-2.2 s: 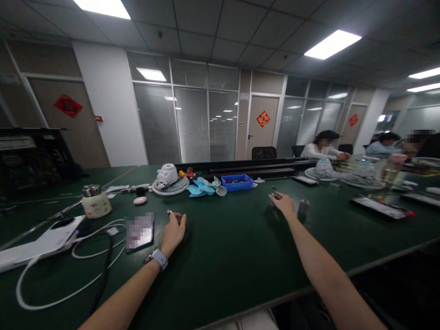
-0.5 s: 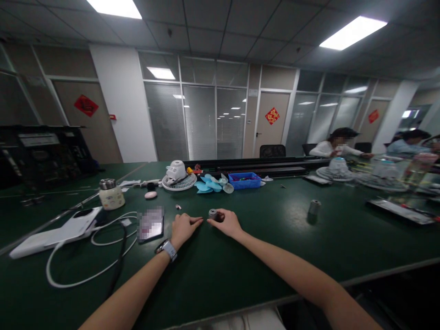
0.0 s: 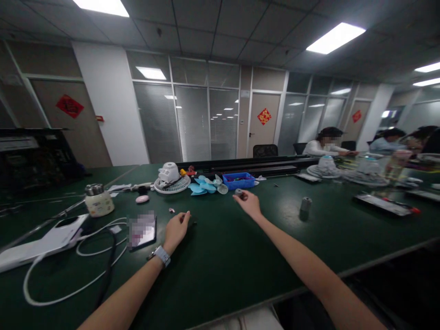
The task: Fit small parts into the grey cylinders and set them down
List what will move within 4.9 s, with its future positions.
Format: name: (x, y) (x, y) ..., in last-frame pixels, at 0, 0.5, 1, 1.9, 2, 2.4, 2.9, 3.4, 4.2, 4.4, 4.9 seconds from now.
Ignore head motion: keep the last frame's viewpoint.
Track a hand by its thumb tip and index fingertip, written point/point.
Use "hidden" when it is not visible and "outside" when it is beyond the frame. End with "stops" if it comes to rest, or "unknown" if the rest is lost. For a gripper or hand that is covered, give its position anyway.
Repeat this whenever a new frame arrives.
small grey metal cylinder: (239, 193) (276, 195) (273, 197) (273, 197) (273, 197) (273, 197) (267, 194) (206, 218) (216, 213) (217, 213) (266, 192)
tiny dark insert part: (195, 223) (195, 223) (195, 223) (274, 190) (273, 189) (274, 190) (245, 200) (204, 214) (198, 222) stops
left hand: (189, 212)/(190, 217) (187, 216)/(188, 225) (185, 216)/(186, 226) (189, 216)/(188, 226) (189, 216)/(188, 226) (190, 217)/(188, 227) (191, 216)/(189, 227) (204, 215)/(204, 213) (198, 222)/(197, 222) (198, 221)/(196, 221) (192, 214)/(191, 223)
right hand: (235, 198)/(237, 194) (272, 196)/(276, 196) (206, 217)/(206, 209) (275, 190)/(274, 190) (275, 189)/(275, 189) (274, 190)/(275, 191) (260, 195)/(266, 193) (202, 226)/(203, 217) (212, 219)/(216, 211) (212, 219)/(215, 211) (259, 192)/(264, 190)

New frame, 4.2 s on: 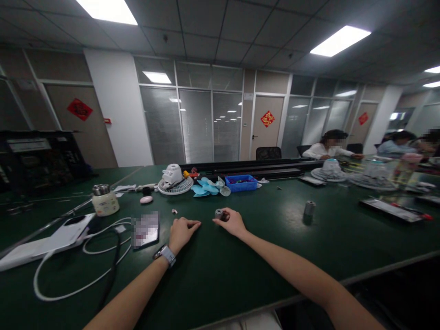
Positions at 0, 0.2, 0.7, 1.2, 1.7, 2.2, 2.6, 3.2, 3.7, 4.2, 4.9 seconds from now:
small grey metal cylinder: (219, 214) (219, 215) (269, 194) (276, 200) (276, 200) (276, 200) (276, 200) (255, 196) (208, 219) (207, 217) (262, 195)
tiny dark insert part: (201, 224) (201, 223) (199, 224) (199, 224) (214, 209) (275, 192) (275, 194) (244, 204) (207, 216) (199, 216) (199, 225)
left hand: (200, 224)/(199, 223) (200, 223)/(199, 222) (194, 215)/(194, 225) (188, 216)/(190, 226) (191, 217)/(191, 228) (193, 217)/(192, 229) (193, 218)/(192, 229) (196, 215)/(195, 225) (206, 215)/(207, 214) (198, 215)/(198, 214) (194, 217)/(193, 219)
right hand: (215, 220)/(218, 213) (214, 221)/(218, 213) (262, 195)/(267, 192) (247, 199)/(252, 190) (219, 208)/(217, 207) (277, 193)/(276, 193) (277, 194)/(277, 195) (252, 199)/(255, 197) (205, 225)/(205, 218) (205, 224)/(207, 217) (257, 195)/(261, 193)

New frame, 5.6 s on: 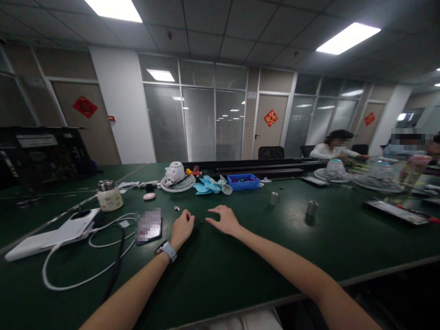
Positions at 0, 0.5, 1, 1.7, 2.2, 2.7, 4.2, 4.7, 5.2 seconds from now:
small grey metal cylinder: (274, 198) (274, 198) (274, 198) (275, 196) (235, 202) (214, 215) (279, 197) stops
tiny dark insert part: (201, 222) (247, 191) (273, 192) hidden hidden hidden (204, 222) (200, 222) (249, 190)
left hand: (192, 216)/(191, 220) (194, 217)/(192, 221) (197, 216)/(193, 221) (196, 217)/(192, 220) (200, 215)/(197, 218) (213, 211)/(212, 209) (202, 220)/(199, 217) (186, 207)/(187, 217) (190, 208)/(190, 217)
right hand: (212, 217)/(212, 209) (247, 194)/(247, 193) (275, 192)/(275, 192) (270, 197)/(277, 192) (232, 207)/(235, 200) (209, 221)/(209, 212) (275, 197)/(282, 194) (200, 222)/(202, 214) (251, 193)/(251, 192)

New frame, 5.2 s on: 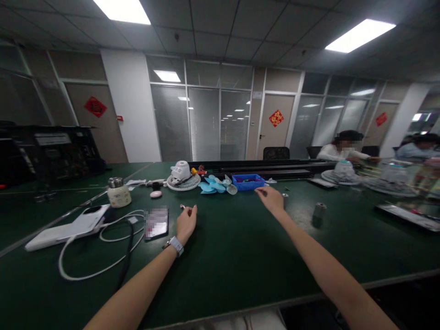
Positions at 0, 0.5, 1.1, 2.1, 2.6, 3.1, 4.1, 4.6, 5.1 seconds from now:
small grey metal cylinder: (285, 199) (285, 199) (286, 197) (217, 215) (215, 214) (231, 203) (283, 200) stops
tiny dark insert part: (255, 190) (285, 193) hidden (216, 210) (208, 217) (207, 218) (206, 221) (215, 214) (284, 192)
left hand: (196, 206)/(196, 215) (198, 207)/(197, 215) (198, 208)/(197, 215) (216, 210)/(216, 209) (207, 216)/(207, 216) (205, 214)/(205, 214) (197, 211)/(199, 212) stops
right hand: (257, 193)/(257, 192) (286, 193)/(286, 193) (280, 197)/(289, 195) (213, 221)/(215, 214) (212, 221)/(215, 213) (228, 207)/(230, 203) (248, 198)/(252, 192) (219, 212)/(218, 211) (285, 193)/(285, 193)

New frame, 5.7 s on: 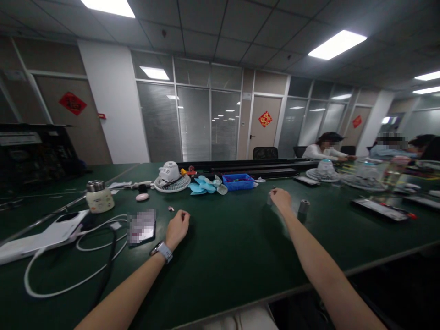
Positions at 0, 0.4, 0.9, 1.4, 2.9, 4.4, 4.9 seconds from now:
small grey metal cylinder: (270, 198) (270, 198) (270, 198) (270, 198) (204, 215) (269, 199) (269, 199)
tiny dark insert part: (271, 192) (271, 191) (270, 192) (271, 192) hidden (193, 220) (194, 222)
left hand: (187, 214)/(189, 217) (187, 215)/(188, 217) (187, 214)/(189, 217) (187, 215)/(189, 217) (201, 208)/(200, 208) (183, 214)/(186, 216) (183, 214)/(186, 217)
right hand: (272, 192)/(272, 192) (273, 192)/(271, 191) (273, 192)/(272, 192) (273, 192)/(272, 191) (197, 221)/(200, 213) (230, 201)/(231, 195) (194, 221)/(194, 219)

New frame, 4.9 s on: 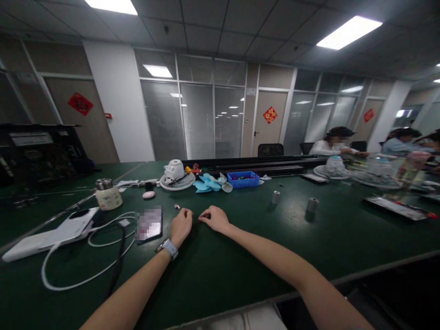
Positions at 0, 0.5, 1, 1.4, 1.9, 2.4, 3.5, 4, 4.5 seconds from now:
small grey metal cylinder: (276, 197) (276, 197) (276, 197) (276, 197) (276, 196) (210, 209) (207, 210) (265, 189) (275, 194)
tiny dark insert part: (199, 219) (277, 186) (276, 189) (276, 190) hidden hidden (201, 217) stops
left hand: (189, 212)/(192, 215) (190, 212)/(192, 215) (190, 212)/(192, 215) (191, 212)/(193, 215) (191, 212)/(193, 215) (206, 210)/(205, 206) (200, 218)/(198, 218) (195, 211)/(195, 220) (190, 212)/(192, 222)
right hand: (200, 219)/(200, 217) (280, 187)/(278, 187) (277, 190)/(277, 190) (277, 191)/(276, 191) (271, 196)/(276, 194) (206, 215)/(208, 208) (203, 218)/(207, 211) (259, 189)/(264, 187) (265, 193)/(273, 187)

